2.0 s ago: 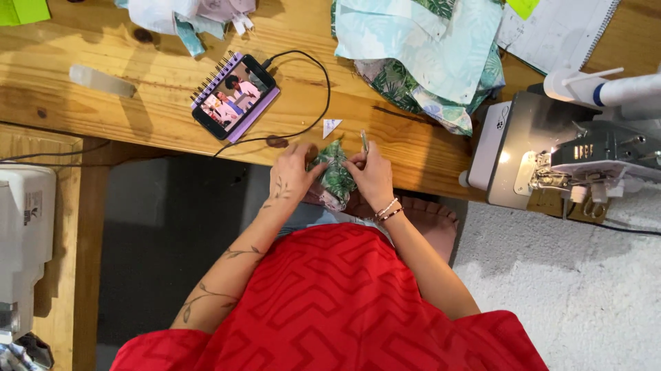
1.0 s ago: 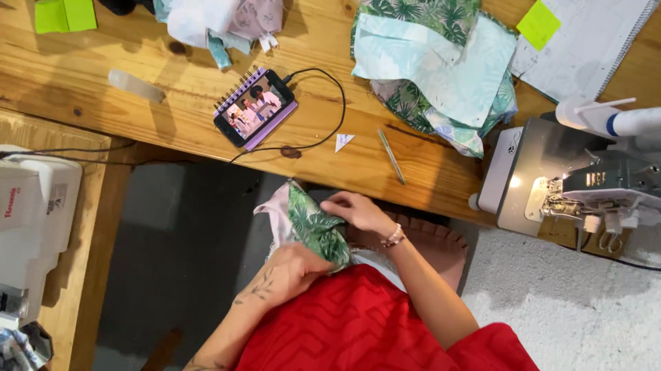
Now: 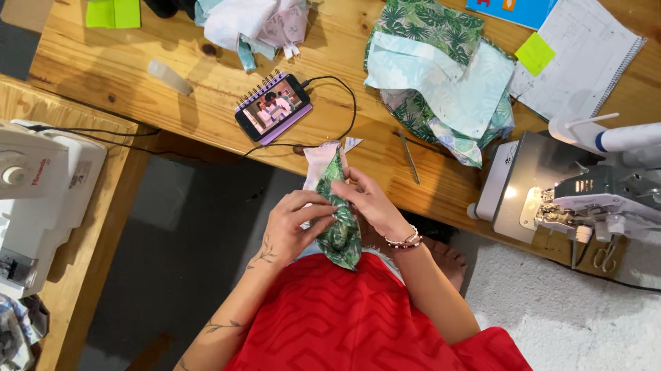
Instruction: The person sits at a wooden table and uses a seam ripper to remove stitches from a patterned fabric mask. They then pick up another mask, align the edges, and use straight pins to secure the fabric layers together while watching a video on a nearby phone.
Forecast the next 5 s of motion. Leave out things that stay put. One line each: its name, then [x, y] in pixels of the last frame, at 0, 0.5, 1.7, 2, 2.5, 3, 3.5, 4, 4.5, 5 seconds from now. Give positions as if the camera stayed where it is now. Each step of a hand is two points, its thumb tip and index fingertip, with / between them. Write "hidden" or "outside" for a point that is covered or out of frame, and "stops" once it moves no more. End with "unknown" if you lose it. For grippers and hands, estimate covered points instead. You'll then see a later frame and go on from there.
green leaf-print sewn fabric piece with pink lining: [335, 211] [312, 196] [281, 189] [254, 210] [266, 238] [266, 234] [255, 234] [262, 230] [263, 243] [256, 252]
left hand: [334, 216]/[335, 212] [293, 180]/[296, 171] [268, 209]/[267, 206] [249, 225]/[248, 224] [247, 247]/[243, 227] [255, 239]/[257, 233] [237, 224]/[244, 227] [234, 227]/[239, 230] [261, 258]/[254, 247] [247, 253]/[251, 250]
right hand: [333, 184]/[336, 182] [334, 224]/[335, 219] [296, 201]/[291, 198] [273, 218]/[271, 215] [286, 242]/[286, 238] [272, 246]/[272, 241] [279, 231]/[280, 229] [283, 235]/[284, 233] [282, 246]/[284, 242] [275, 250]/[277, 246]

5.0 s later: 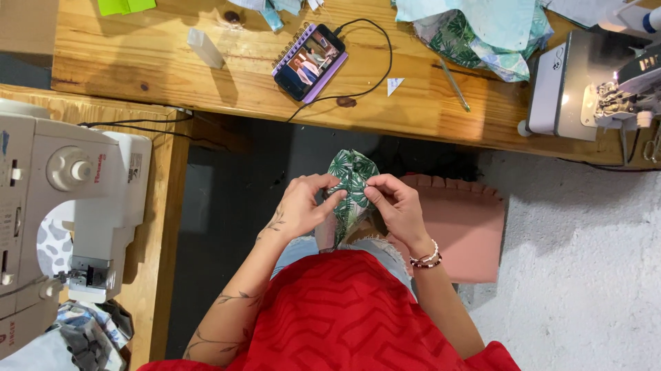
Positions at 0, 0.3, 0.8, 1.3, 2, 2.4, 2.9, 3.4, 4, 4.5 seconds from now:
green leaf-print sewn fabric piece with pink lining: [348, 193] [350, 194] [342, 202] [348, 198] [345, 185] [362, 187] [378, 172] [379, 165] [388, 140] [396, 139]
left hand: [341, 194]/[343, 192] [343, 195]/[342, 199] [347, 204]/[345, 199] [355, 196]/[354, 196] [357, 199]/[346, 186] [366, 174]/[356, 173] [381, 157]/[377, 158] [380, 140]/[376, 139] [380, 117]/[376, 115] [393, 120]/[397, 116]
right hand: [365, 188]/[366, 184] [357, 197]/[357, 198] [359, 215]/[360, 219] [360, 209]/[361, 207] [367, 188]/[365, 187] [380, 171]/[377, 174] [391, 155]/[389, 158] [391, 145]/[390, 151] [402, 123]/[403, 117] [403, 112]/[405, 106]

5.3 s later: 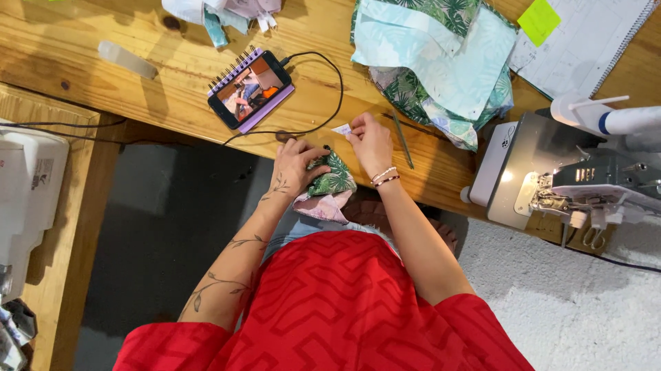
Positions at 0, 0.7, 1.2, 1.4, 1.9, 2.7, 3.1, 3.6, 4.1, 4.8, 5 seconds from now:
slim pen-like tool: [403, 141] [403, 141] [403, 141] [403, 141] [403, 141] [403, 141] [403, 141] [403, 141] [403, 141] [401, 131] [382, 136]
small white paper triangle: [343, 130] [330, 157] [328, 157] [328, 155] [329, 153] [333, 158] stops
left hand: [329, 170]/[328, 155] [327, 171]/[322, 148] [324, 168]/[321, 163] [324, 167]/[322, 162] [314, 163]/[318, 160] [327, 157]/[332, 154] stops
right hand: [348, 137]/[352, 126] [333, 162]/[334, 149] [340, 165]/[330, 164] [341, 166]/[330, 163] [337, 168]/[326, 160] [344, 167]/[344, 160] [345, 180]/[336, 168] [344, 179]/[336, 165] [342, 179]/[336, 165] [399, 147]/[412, 125] [381, 154]/[383, 145]

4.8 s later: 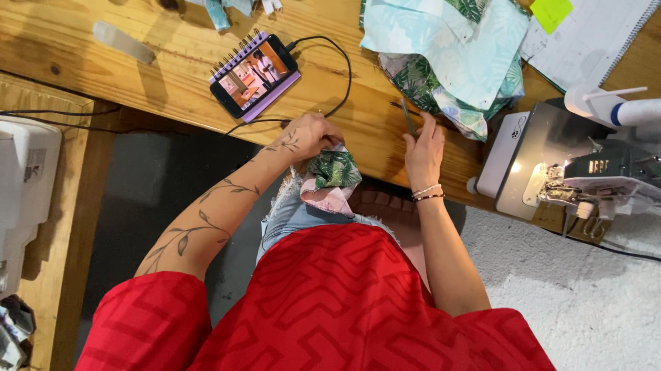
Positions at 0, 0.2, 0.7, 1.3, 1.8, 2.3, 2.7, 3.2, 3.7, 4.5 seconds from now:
slim pen-like tool: [409, 120] [390, 125] [356, 156] [362, 156] [360, 161] [359, 165] [356, 163] [359, 165] [347, 167] [349, 166]
right hand: [407, 136]/[422, 114] [389, 143]/[391, 134] [359, 161]/[360, 157] [353, 156]/[360, 154] [352, 159]/[357, 159] [346, 162]/[348, 160] [343, 163]/[347, 158] [348, 162]/[353, 161] [335, 167]/[338, 162] [339, 163]/[343, 163]

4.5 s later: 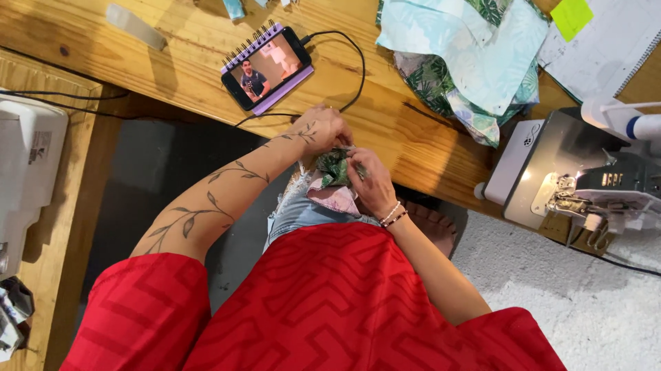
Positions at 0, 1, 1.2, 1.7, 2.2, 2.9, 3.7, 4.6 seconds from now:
green leaf-print sewn fabric piece with pink lining: [333, 176] [340, 171] [340, 171] [341, 172] [340, 177] [338, 180] [337, 183] [291, 203]
slim pen-like tool: [358, 167] [397, 127] [392, 122] [396, 128] stops
small white paper triangle: hidden [343, 141] [343, 141] [358, 124] [376, 104] stops
left hand: [342, 144]/[347, 143] [347, 114]/[352, 110] [331, 135]/[330, 125] [331, 162]/[326, 149] [333, 164]/[330, 157] [332, 163]/[335, 160] [336, 164]/[334, 162] [272, 202]/[271, 193]
right hand: [347, 163]/[351, 164] [386, 137]/[399, 122] [382, 139]/[392, 124] [357, 135]/[365, 121] [350, 161]/[358, 144] [351, 160]/[351, 160] [346, 168]/[348, 164] [286, 211]/[289, 197]

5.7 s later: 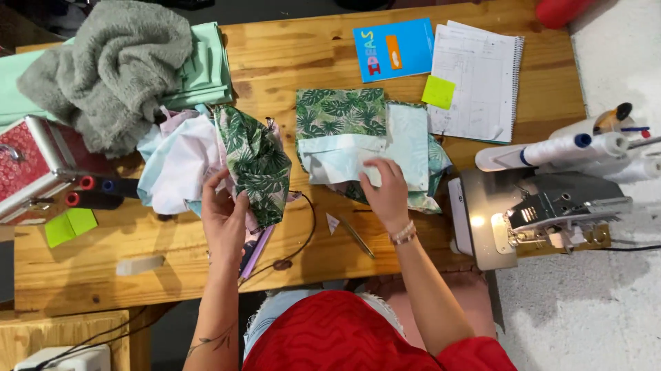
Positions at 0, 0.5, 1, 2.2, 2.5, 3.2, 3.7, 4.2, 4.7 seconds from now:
green leaf-print sewn fabric piece with pink lining: [253, 165] [241, 161] [258, 123] [216, 136] [233, 134] [306, 87] [286, 102] stops
small leaf-print fabric panel with pale blue fold: [341, 118] [339, 113] [363, 35] [333, 33] hidden hidden hidden hidden hidden
large fabric panel with pale blue back: [398, 155] [398, 155] [398, 155] [365, 114] [365, 102] [365, 80] stops
green leaf-print sewn fabric piece with blue lining: [423, 191] [423, 191] [423, 191] [423, 191] [423, 191] [423, 191] [396, 176] [404, 179] [347, 293]
left hand: [243, 196]/[225, 174] [222, 176]/[210, 157] [238, 130]/[229, 110] [192, 155]/[181, 140] [206, 149]/[195, 132] [271, 85]/[266, 84] [297, 236]/[296, 228] [337, 264]/[333, 251] [286, 360]/[274, 279]
right hand: [363, 171]/[364, 162] [349, 131]/[337, 118] [390, 69]/[369, 39] [380, 65]/[379, 54] unknown

